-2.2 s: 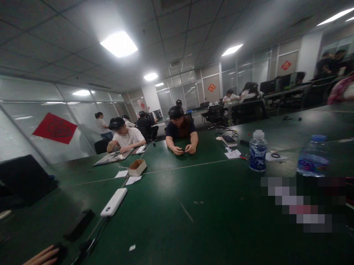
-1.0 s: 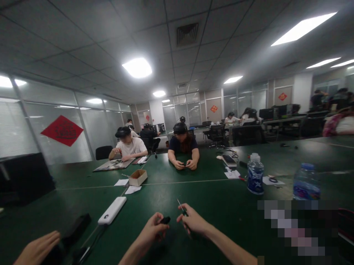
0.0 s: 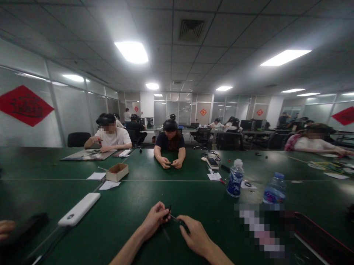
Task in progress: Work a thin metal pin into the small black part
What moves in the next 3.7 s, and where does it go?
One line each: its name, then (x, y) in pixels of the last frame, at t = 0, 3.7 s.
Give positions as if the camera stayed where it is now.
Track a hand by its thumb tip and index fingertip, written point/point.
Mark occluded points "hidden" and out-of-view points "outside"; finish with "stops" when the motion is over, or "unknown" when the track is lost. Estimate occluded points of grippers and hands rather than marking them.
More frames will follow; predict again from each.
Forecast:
left hand: (169, 209)/(164, 211) (175, 218)/(170, 214)
right hand: (181, 226)/(176, 219) (260, 227)/(267, 221)

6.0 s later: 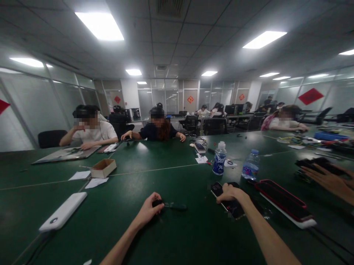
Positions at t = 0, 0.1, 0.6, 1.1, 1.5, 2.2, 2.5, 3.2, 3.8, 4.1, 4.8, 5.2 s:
black smartphone: (228, 201) (235, 197) (245, 198) stops
left hand: (164, 204)/(161, 201) (164, 204)/(161, 201) (164, 204)/(161, 201) (164, 202)/(161, 199) (164, 202)/(161, 200) (165, 201)/(161, 199) (165, 202)/(161, 199) (163, 199)/(160, 200) (153, 192)/(157, 198) (157, 196)/(160, 197) (158, 194)/(160, 196) (156, 193)/(162, 197)
right hand: (219, 200)/(225, 186) (225, 196)/(233, 184) (236, 198)/(243, 189) (245, 188)/(249, 191) (255, 203)/(257, 201) (253, 201)/(255, 199) unknown

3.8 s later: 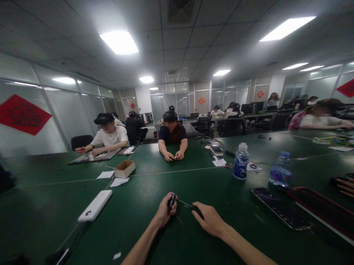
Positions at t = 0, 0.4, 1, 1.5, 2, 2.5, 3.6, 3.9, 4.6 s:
small black plastic part: (172, 201) (174, 203) (176, 201) (176, 201) (177, 206) stops
left hand: (172, 193)/(177, 199) (176, 197)/(180, 199) (178, 195)/(180, 198) (176, 194)/(182, 199) (179, 198)/(182, 207) (176, 196)/(181, 206) (173, 193)/(181, 205) (173, 193)/(182, 205) (176, 194)/(182, 205)
right hand: (194, 211)/(191, 208) (194, 211)/(190, 205) (195, 209)/(191, 204) (194, 210)/(190, 206) (196, 217)/(190, 211) (195, 219)/(190, 212) (193, 212)/(192, 215) stops

